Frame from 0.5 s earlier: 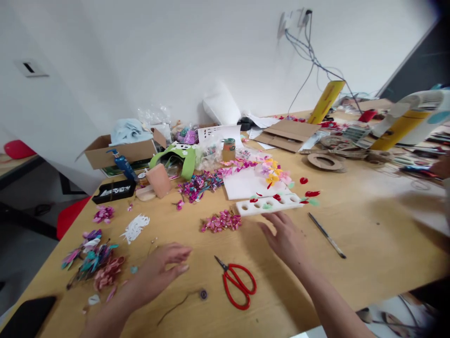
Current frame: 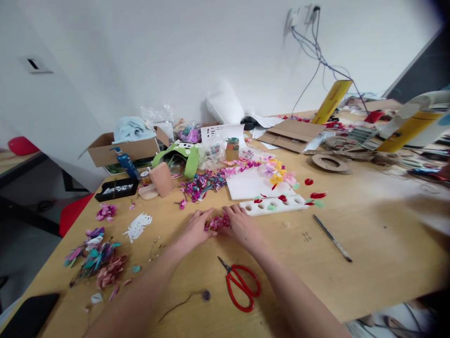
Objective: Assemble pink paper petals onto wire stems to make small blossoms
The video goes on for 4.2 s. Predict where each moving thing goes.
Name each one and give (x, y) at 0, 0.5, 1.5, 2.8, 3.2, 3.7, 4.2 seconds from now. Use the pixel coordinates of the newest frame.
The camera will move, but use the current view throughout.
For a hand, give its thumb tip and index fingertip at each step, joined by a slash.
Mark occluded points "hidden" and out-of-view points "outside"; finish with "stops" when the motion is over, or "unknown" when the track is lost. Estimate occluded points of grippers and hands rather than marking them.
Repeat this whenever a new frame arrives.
pile of small pink petals: (218, 223) (221, 227) (286, 233) (295, 231) (292, 230) (284, 227) (284, 227)
red-handled scissors: (239, 283) (239, 283) (239, 283) (239, 283) (239, 283) (239, 283) (257, 276)
left hand: (216, 233)/(214, 209) (219, 237)/(223, 231) (280, 234)/(288, 236) (284, 232)/(287, 220) (276, 233)/(277, 216) (205, 249)/(208, 228) outside
right hand: (224, 227)/(223, 211) (228, 230)/(224, 224) (289, 236)/(287, 231) (303, 239)/(297, 221) (303, 240)/(299, 222) (314, 247)/(313, 243) (260, 277)/(257, 277)

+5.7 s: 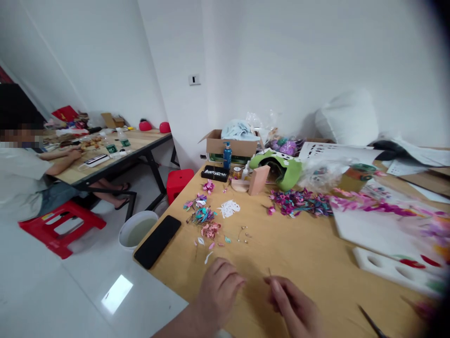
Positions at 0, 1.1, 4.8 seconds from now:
wire stem with dark round head: (270, 277) (257, 238) hidden
magenta petal cluster: (207, 187) (207, 187) (237, 265)
left hand: (240, 281)/(244, 284) (260, 244)/(261, 242) (230, 275)/(227, 280)
right hand: (265, 278)/(259, 284) (259, 230)/(258, 236) (261, 279)/(255, 283)

